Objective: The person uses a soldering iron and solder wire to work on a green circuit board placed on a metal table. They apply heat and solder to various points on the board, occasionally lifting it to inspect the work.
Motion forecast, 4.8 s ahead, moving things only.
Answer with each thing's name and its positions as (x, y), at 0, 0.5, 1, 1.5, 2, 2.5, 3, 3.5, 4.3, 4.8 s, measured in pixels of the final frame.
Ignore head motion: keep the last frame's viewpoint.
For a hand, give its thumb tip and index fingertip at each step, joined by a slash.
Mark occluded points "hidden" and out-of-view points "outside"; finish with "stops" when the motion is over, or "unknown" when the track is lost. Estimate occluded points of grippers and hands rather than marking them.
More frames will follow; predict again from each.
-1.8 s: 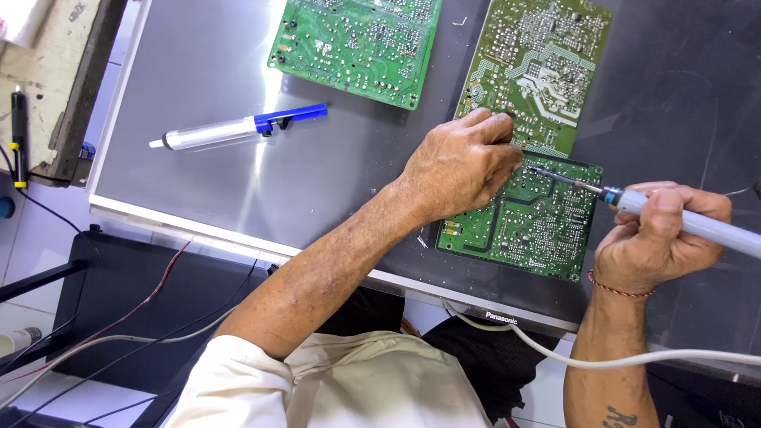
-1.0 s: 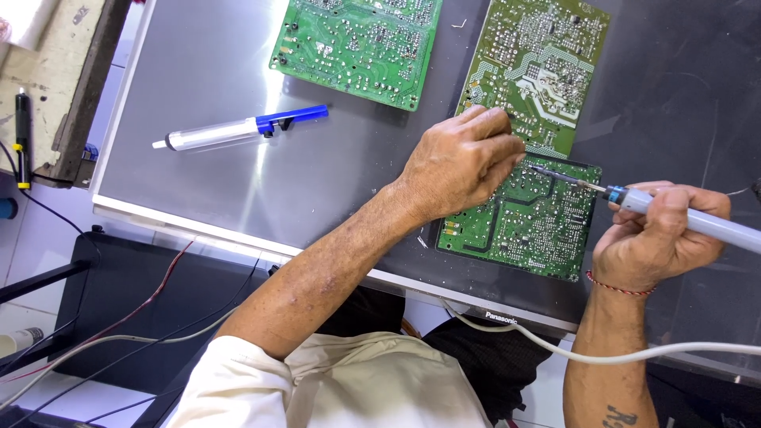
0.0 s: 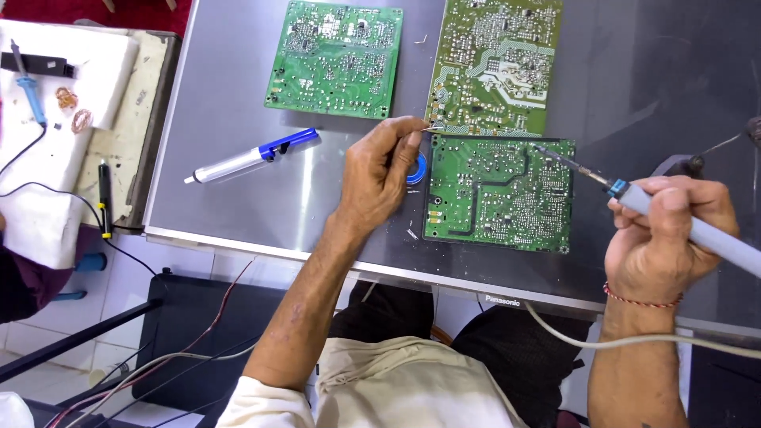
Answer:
soldering iron with grey-blue handle: (639, 200) (637, 201) (613, 155) (595, 160) (590, 163) (587, 163) (589, 164) (596, 165) stops
thin solder wire: (435, 127) (453, 133) (468, 138) (458, 146) (465, 150) (467, 151) stops
left hand: (415, 137)/(425, 129) (454, 113)/(466, 122) (444, 138)/(445, 142) (436, 146)/(438, 154) (445, 152)/(445, 157) (448, 152)/(447, 157) (451, 152)/(453, 153) stops
right hand: (670, 190)/(656, 198) (667, 189)/(667, 203) (640, 133)/(639, 148) (616, 142)/(630, 157) (609, 143)/(623, 156) (605, 144)/(620, 159) (606, 143)/(620, 157) (615, 145)/(630, 159) stops

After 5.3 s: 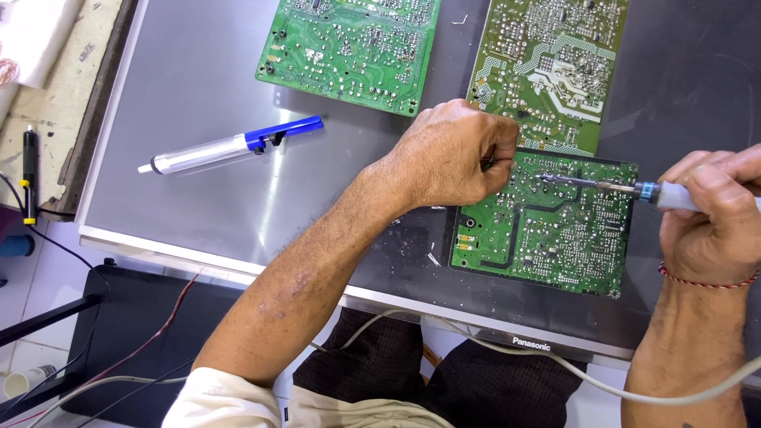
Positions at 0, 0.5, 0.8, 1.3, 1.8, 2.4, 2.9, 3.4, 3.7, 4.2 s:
soldering iron with grey-blue handle: (669, 195) (664, 197) (675, 199) (676, 192) (686, 179) (649, 212) stops
left hand: (490, 165)/(497, 171) (492, 162)/(496, 168) (492, 163)/(494, 169) (489, 166)/(496, 170) (480, 164)/(484, 174) stops
right hand: (701, 180)/(714, 197) (693, 179)/(706, 197) (701, 180)/(709, 205) (702, 173)/(710, 203) (719, 146)/(736, 189) (689, 191)/(709, 218) (685, 186)/(709, 212) stops

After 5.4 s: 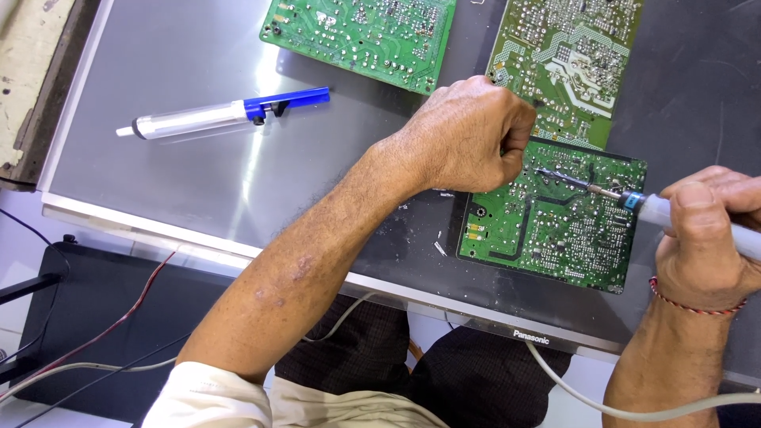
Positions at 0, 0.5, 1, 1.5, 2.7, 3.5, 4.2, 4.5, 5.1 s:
soldering iron with grey-blue handle: (654, 209) (654, 209) (655, 209) (655, 208) (647, 204) (704, 192) (660, 135) (647, 135) (644, 135)
thin solder wire: (528, 165) (528, 165) (529, 165) (527, 164) (527, 163) (537, 139) (532, 150) stops
left hand: (495, 152)/(499, 163) (496, 153)/(499, 163) (496, 153)/(500, 161) (496, 153)/(499, 163) (494, 150)/(499, 157) (511, 134)/(513, 143) (504, 143)/(504, 157) stops
right hand: (692, 187)/(700, 218) (692, 187)/(708, 216) (691, 190)/(710, 220) (692, 187)/(705, 217) (676, 181)/(695, 207) (732, 167)/(723, 193) (705, 74)/(668, 117) (690, 73)/(664, 109) (689, 76)/(661, 116)

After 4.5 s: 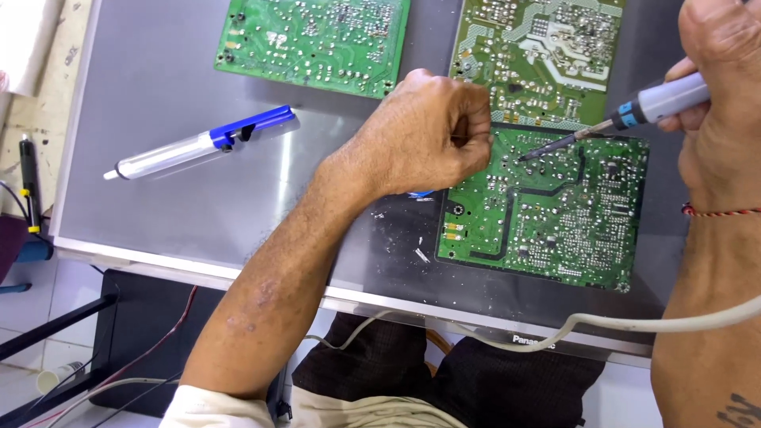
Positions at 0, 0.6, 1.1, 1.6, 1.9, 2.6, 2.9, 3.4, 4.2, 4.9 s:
soldering iron with grey-blue handle: (654, 105) (653, 104) (679, 124) (711, 221) (626, 224) (621, 217) (615, 218) (616, 218) (686, 206) (680, 182)
thin solder wire: (501, 147) (499, 149) (498, 151) (486, 146) (481, 151) (483, 156) stops
left hand: (468, 140)/(470, 155) (468, 145)/(470, 154) (468, 146)/(468, 157) (450, 139)/(447, 159) stops
right hand: (694, 27)/(675, 71) (695, 29)/(674, 79) (716, 56)/(692, 111) (702, 243)/(710, 203) (619, 249)/(643, 216) (614, 246)/(633, 209) (607, 245)/(629, 207) (608, 245)/(630, 209) (701, 208)/(700, 224) (706, 160)/(704, 188)

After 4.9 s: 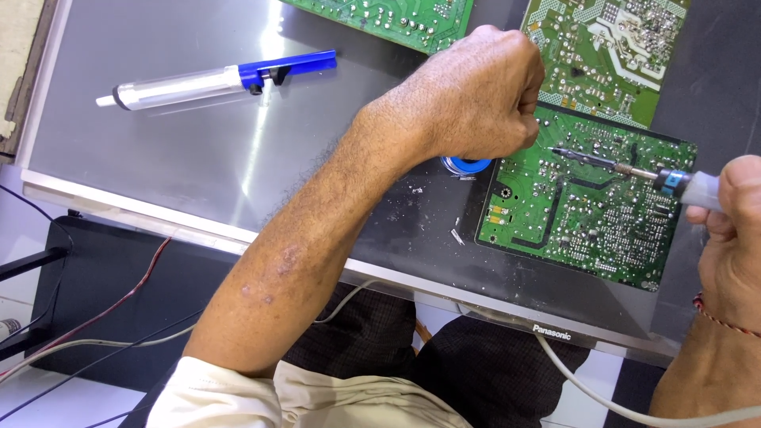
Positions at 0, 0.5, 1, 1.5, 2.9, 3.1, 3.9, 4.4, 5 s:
left hand: (502, 117)/(502, 130) (501, 119)/(499, 131) (502, 120)/(498, 128) (504, 121)/(496, 128) (506, 122)/(493, 117) (514, 120)/(493, 119) stops
right hand: (730, 172)/(722, 199) (722, 171)/(718, 197) (722, 175)/(722, 182) (720, 176)/(719, 194) (723, 178)/(720, 198) (728, 176)/(721, 201) (731, 180)/(730, 192) (729, 178)/(723, 201) (729, 176)/(721, 197)

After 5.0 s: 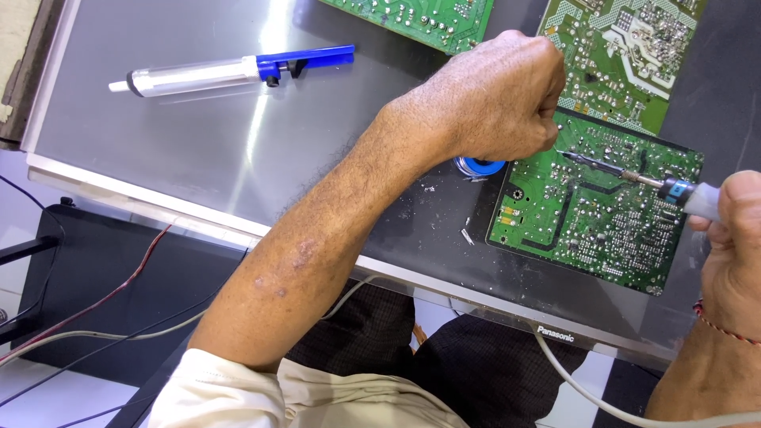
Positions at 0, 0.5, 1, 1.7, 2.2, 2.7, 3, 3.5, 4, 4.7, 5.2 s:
soldering iron with grey-blue handle: (702, 201) (700, 202) (700, 201) (702, 202) (696, 201) (698, 202) (697, 201) (715, 207) (691, 208) stops
left hand: (527, 125)/(512, 125) (524, 123)/(512, 114) (523, 126)/(513, 123) (526, 123)/(514, 123) (527, 123)/(513, 124) (530, 122)/(511, 106) (533, 122)/(512, 107) (530, 121)/(511, 105) (534, 124)/(519, 133) (531, 122)/(510, 124) (532, 121)/(518, 134)
right hand: (732, 186)/(723, 206) (727, 192)/(728, 212) (730, 189)/(723, 205) (732, 190)/(722, 209) (720, 196)/(722, 206) (725, 193)/(726, 203) (723, 196)/(726, 208) (742, 197)/(727, 217) (717, 202)/(711, 230) stops

